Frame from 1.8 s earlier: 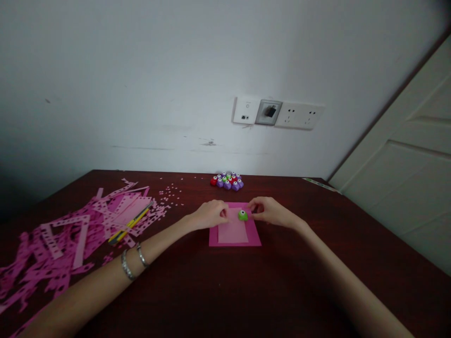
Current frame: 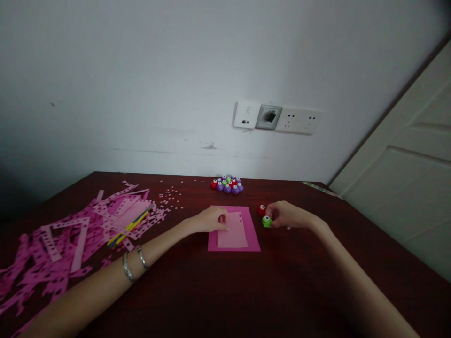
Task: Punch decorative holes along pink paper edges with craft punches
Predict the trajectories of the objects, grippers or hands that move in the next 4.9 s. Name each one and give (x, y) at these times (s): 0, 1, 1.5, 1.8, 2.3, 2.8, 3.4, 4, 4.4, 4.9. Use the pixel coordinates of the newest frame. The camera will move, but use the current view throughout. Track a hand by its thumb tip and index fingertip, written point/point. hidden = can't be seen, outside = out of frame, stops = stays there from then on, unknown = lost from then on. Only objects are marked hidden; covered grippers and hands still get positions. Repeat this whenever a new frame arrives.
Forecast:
red craft punch: (214, 185) (213, 185) (214, 185) (213, 183) (226, 192) (234, 206) (236, 210) (235, 210) (236, 211) (238, 213)
left hand: (230, 231)/(225, 225) (212, 192)/(210, 189) (215, 188)/(211, 188) (215, 186)/(212, 187) (225, 199)/(224, 196) (232, 213)/(234, 208) (233, 215)/(235, 210) (231, 215)/(235, 211) (232, 215)/(235, 212) (235, 220)/(238, 214)
right hand: (272, 226)/(268, 221) (255, 224)/(260, 228) (256, 225)/(258, 229) (255, 223)/(257, 228) (247, 207)/(241, 206) (242, 214)/(239, 209) (243, 218)/(238, 210) (244, 216)/(239, 209) (241, 216)/(239, 211) (243, 218)/(241, 214)

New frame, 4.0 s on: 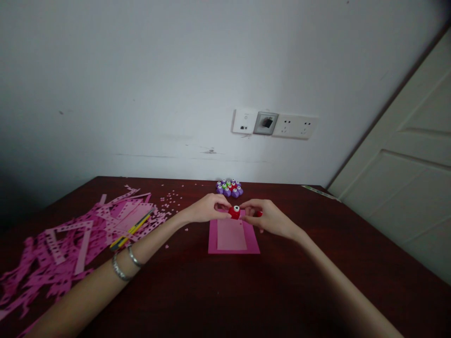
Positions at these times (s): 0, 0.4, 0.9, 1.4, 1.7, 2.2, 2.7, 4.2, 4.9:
red craft punch: (235, 212) (236, 213) (238, 215) (242, 216) (244, 217) (236, 198) (241, 200) (250, 226) (247, 227)
left hand: (231, 217)/(235, 213) (231, 217)/(235, 214) (235, 222)/(237, 216) (237, 210)/(239, 226) (239, 213)/(244, 230) (234, 200)/(239, 206) (237, 202)/(241, 208) (222, 224)/(220, 217) (222, 224)/(221, 217)
right hand: (243, 218)/(239, 212) (241, 218)/(239, 214) (243, 220)/(241, 216) (250, 220)/(245, 216) (251, 221)/(245, 216) (245, 206)/(245, 203) (242, 206)/(243, 203) (252, 230)/(249, 228) (251, 230)/(246, 227)

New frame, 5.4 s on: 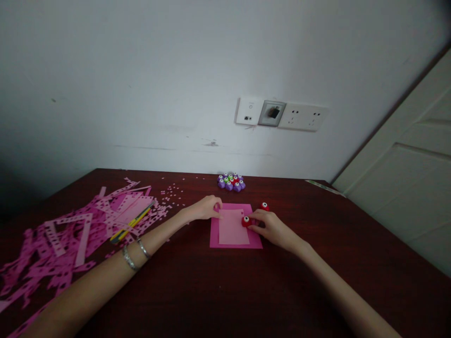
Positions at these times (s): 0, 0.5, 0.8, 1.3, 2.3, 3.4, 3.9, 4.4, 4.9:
left hand: (222, 219)/(221, 210) (223, 218)/(221, 209) (223, 212)/(224, 205) (234, 231)/(230, 225) (245, 212)/(235, 221) (253, 223)/(239, 226) (248, 222)/(236, 222) (232, 239)/(227, 223) (230, 239)/(227, 223)
right hand: (250, 226)/(245, 221) (249, 226)/(245, 219) (250, 222)/(250, 220) (250, 229)/(248, 221) (242, 219)/(253, 234) (244, 222)/(249, 226) (243, 220)/(253, 229) (250, 223)/(246, 217) (249, 225)/(244, 220)

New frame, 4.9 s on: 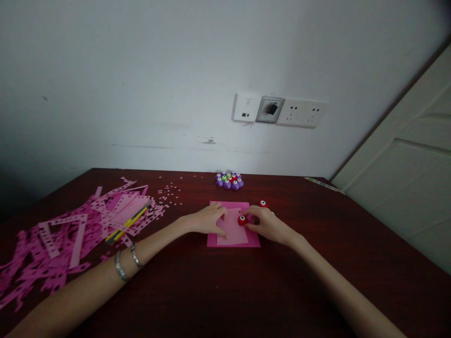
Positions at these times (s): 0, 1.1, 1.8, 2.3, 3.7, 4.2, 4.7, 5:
left hand: (228, 238)/(224, 222) (228, 239)/(224, 222) (228, 239)/(224, 222) (238, 206)/(229, 215) (236, 220)/(238, 224) unknown
right hand: (247, 224)/(241, 219) (246, 222)/(242, 221) (246, 224)/(242, 219) (245, 214)/(253, 224) (236, 223)/(240, 226) (236, 222)/(238, 225) (238, 223)/(241, 225) (246, 220)/(247, 224)

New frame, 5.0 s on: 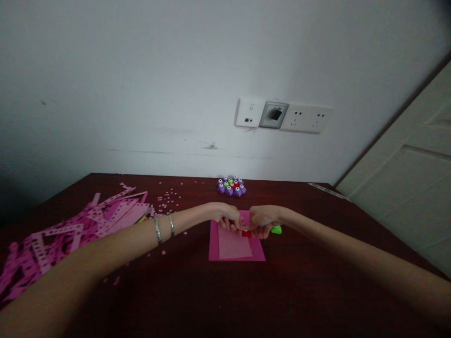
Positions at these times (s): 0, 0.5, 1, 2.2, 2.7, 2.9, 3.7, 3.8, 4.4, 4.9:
red craft punch: (247, 233) (247, 232) (248, 232) (250, 234) (249, 235) (249, 235) (247, 232) (247, 231) (251, 231) (268, 237)
left hand: (242, 233)/(239, 234) (250, 229)/(239, 233) (251, 231)/(239, 236) (244, 232)/(242, 234) (250, 229)/(240, 231) (250, 231)/(240, 220) (239, 247)/(235, 225) stops
right hand: (250, 231)/(252, 235) (248, 229)/(257, 237) (246, 223)/(259, 236) (242, 224)/(258, 238) (252, 227)/(259, 231) (256, 234)/(253, 227) (251, 234)/(250, 232) (252, 233)/(250, 231) (253, 233)/(251, 230) (273, 242)/(271, 239)

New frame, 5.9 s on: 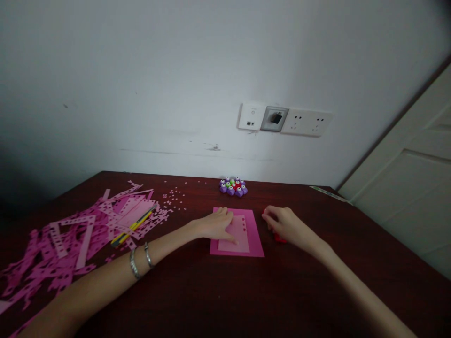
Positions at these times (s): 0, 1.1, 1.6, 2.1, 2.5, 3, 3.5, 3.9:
purple craft punch: (223, 189) (223, 189) (223, 188) (221, 182) (227, 203) (233, 214) (239, 222) (253, 230)
left hand: (238, 243)/(233, 223) (223, 192)/(218, 188) (225, 192)/(220, 191) (223, 186)/(218, 189) (227, 209)/(225, 207) (235, 221)/(233, 215) (240, 231)/(236, 224) (237, 236)/(233, 226)
right hand: (264, 215)/(266, 223) (255, 222)/(254, 226) (254, 222)/(254, 226) (255, 222)/(255, 226) (255, 222)/(255, 226) (247, 218)/(245, 220) (239, 226)/(242, 228) (252, 235)/(254, 237)

